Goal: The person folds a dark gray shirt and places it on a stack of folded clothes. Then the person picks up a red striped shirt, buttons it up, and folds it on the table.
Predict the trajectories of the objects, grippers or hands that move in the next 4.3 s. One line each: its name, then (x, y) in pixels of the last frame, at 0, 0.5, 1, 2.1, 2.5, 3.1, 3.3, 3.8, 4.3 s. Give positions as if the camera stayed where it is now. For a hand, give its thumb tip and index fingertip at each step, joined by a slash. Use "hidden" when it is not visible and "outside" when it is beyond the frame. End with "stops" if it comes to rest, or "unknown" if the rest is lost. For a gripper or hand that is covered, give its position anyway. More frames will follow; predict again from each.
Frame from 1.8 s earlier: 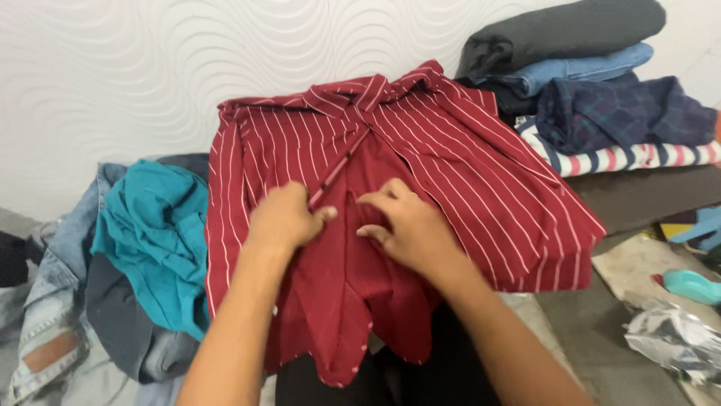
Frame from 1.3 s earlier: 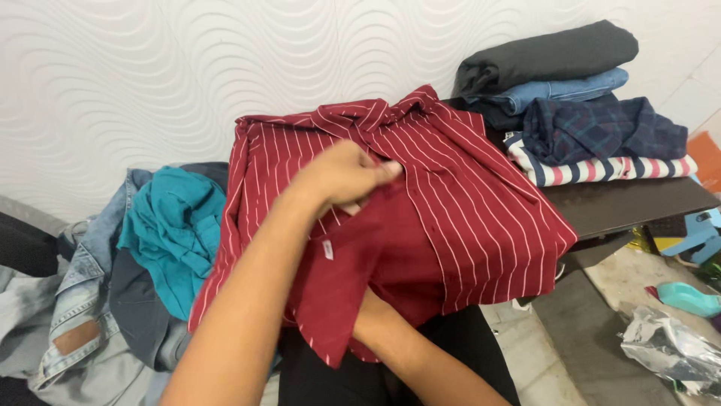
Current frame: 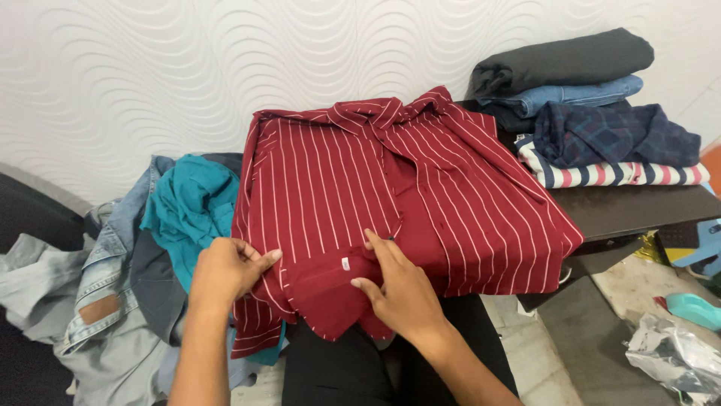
red striped shirt: (389, 214) (388, 220) (384, 214) (385, 225) (381, 234) (375, 219) stops
left hand: (275, 254)/(250, 267) (258, 278)/(249, 276) (257, 259)/(245, 263) (448, 281)/(437, 303) (428, 307)/(417, 326) (379, 179)/(373, 182) stops
right hand: (358, 278)/(367, 238) (408, 264)/(400, 275) (425, 290)/(440, 267) (553, 267)/(529, 268) (534, 282)/(526, 281) (495, 223)/(504, 215) (414, 179)/(417, 173) (396, 177)/(392, 171) (393, 177)/(388, 168)

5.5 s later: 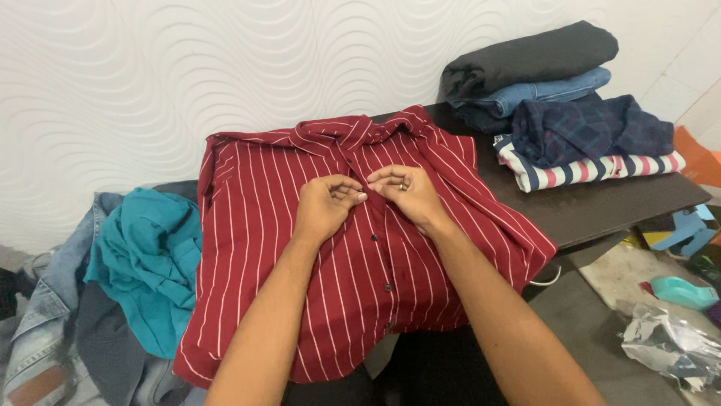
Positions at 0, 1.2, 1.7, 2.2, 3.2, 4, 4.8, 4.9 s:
red striped shirt: (363, 235) (363, 235) (363, 236) (363, 236) (364, 235) (361, 229) (362, 213) (361, 210)
left hand: (363, 195)/(359, 188) (358, 193)/(348, 188) (359, 197)/(348, 194) (359, 194)/(347, 191) (356, 196)/(354, 192) (347, 198)/(341, 174) (340, 155)/(334, 137) (340, 156)/(336, 144)
right hand: (375, 189)/(369, 178) (368, 196)/(365, 184) (367, 196)/(364, 185) (370, 190)/(366, 180) (385, 178)/(385, 171) (371, 184)/(376, 161) (358, 145)/(366, 128) (357, 140)/(363, 126)

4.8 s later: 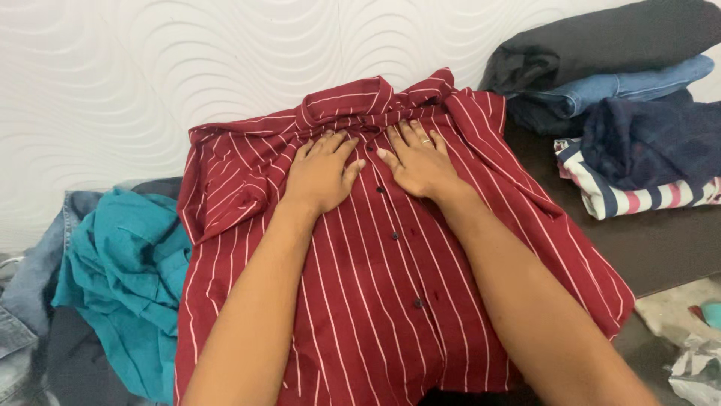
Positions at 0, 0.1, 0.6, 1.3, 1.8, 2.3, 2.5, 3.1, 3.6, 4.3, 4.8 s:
left hand: (362, 165)/(355, 140) (362, 167)/(358, 151) (382, 206)/(369, 187) (376, 204)/(375, 192) (373, 202)/(374, 191) (376, 202)/(382, 185) (376, 200)/(380, 188) (377, 183)/(380, 174) (378, 185)/(377, 179) (378, 188)/(375, 183) (379, 194)/(379, 182)
right hand: (384, 151)/(393, 126) (384, 146)/(392, 125) (382, 164)/(372, 168) (385, 191)/(375, 157) (397, 198)/(372, 152) (397, 192)/(376, 159) (403, 183)/(390, 163) (402, 166)/(390, 148) (396, 177)/(383, 154) (396, 173)/(384, 153) (392, 171)/(382, 154)

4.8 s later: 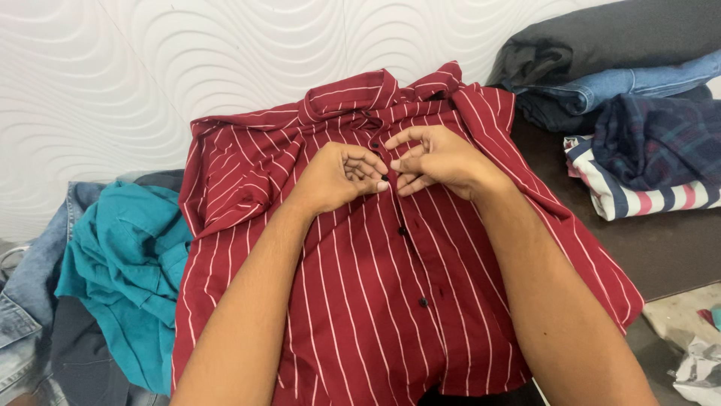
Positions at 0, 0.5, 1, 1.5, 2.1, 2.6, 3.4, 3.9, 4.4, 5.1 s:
red striped shirt: (390, 232) (390, 233) (391, 233) (391, 233) (391, 233) (389, 233) (394, 249) (387, 235) (376, 199) (377, 208)
left hand: (386, 188)/(385, 176) (385, 189)/(385, 178) (387, 185)/(385, 176) (382, 185)/(377, 172) (385, 176)/(380, 166) (379, 176)/(357, 160) (372, 208)/(349, 185) (376, 216)/(344, 164) (359, 166)/(329, 127) (361, 180)/(365, 171)
right hand: (399, 164)/(389, 147) (402, 167)/(390, 146) (400, 169)/(388, 148) (397, 171)/(388, 150) (390, 184)/(381, 154) (388, 175)/(392, 151) (420, 168)/(414, 159) (406, 196)/(409, 157) (386, 148)/(389, 119) (367, 184)/(369, 157)

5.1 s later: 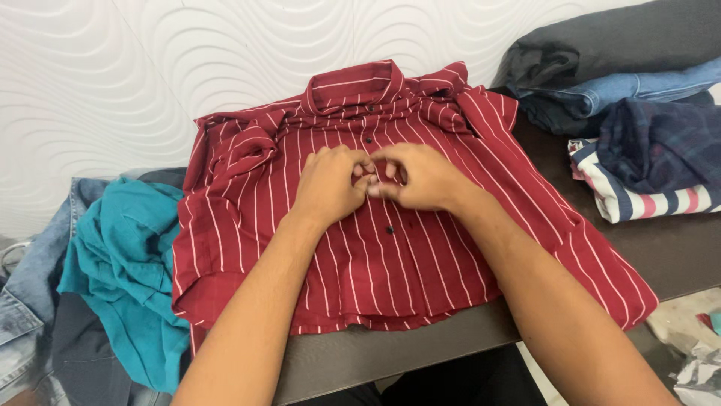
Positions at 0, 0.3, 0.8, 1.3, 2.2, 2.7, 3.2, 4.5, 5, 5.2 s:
red striped shirt: (383, 210) (384, 210) (382, 206) (384, 206) (384, 207) (383, 207) (384, 206) (386, 205) (378, 184) (379, 184)
left hand: (367, 182)/(371, 173) (369, 180)/(374, 174) (378, 172)/(375, 169) (378, 164)/(379, 159) (374, 167)/(372, 162) (379, 162)/(363, 154) (371, 164)/(352, 158) (372, 170)/(353, 163) (343, 187)/(341, 153) (347, 185)/(350, 153)
right hand: (374, 186)/(376, 159) (398, 180)/(381, 157) (404, 169)/(389, 147) (398, 173)/(384, 152) (391, 168)/(380, 154) (382, 174)/(375, 157) (380, 175)/(375, 154) (387, 168)/(383, 150) (381, 212)/(370, 155) (383, 211)/(373, 160)

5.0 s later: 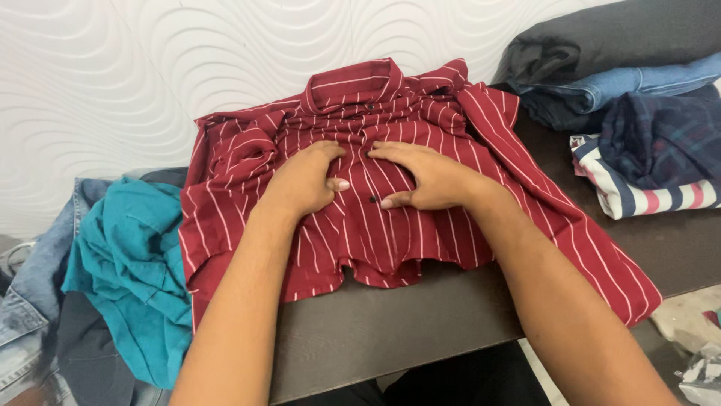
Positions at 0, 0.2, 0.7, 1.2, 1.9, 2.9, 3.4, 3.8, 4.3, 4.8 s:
left hand: (344, 186)/(342, 152) (348, 183)/(351, 151) (373, 205)/(364, 198) (364, 194)/(361, 189) (370, 183)/(365, 177) (371, 167)/(377, 158) (377, 168)/(379, 158) stops
right hand: (382, 211)/(370, 153) (384, 210)/(373, 159) (375, 230)/(374, 179) (392, 196)/(369, 176) (382, 170)/(385, 168) (395, 161)/(388, 145) (411, 156)/(394, 145) (391, 164)/(380, 146) (392, 166)/(381, 146) (392, 159)/(384, 143)

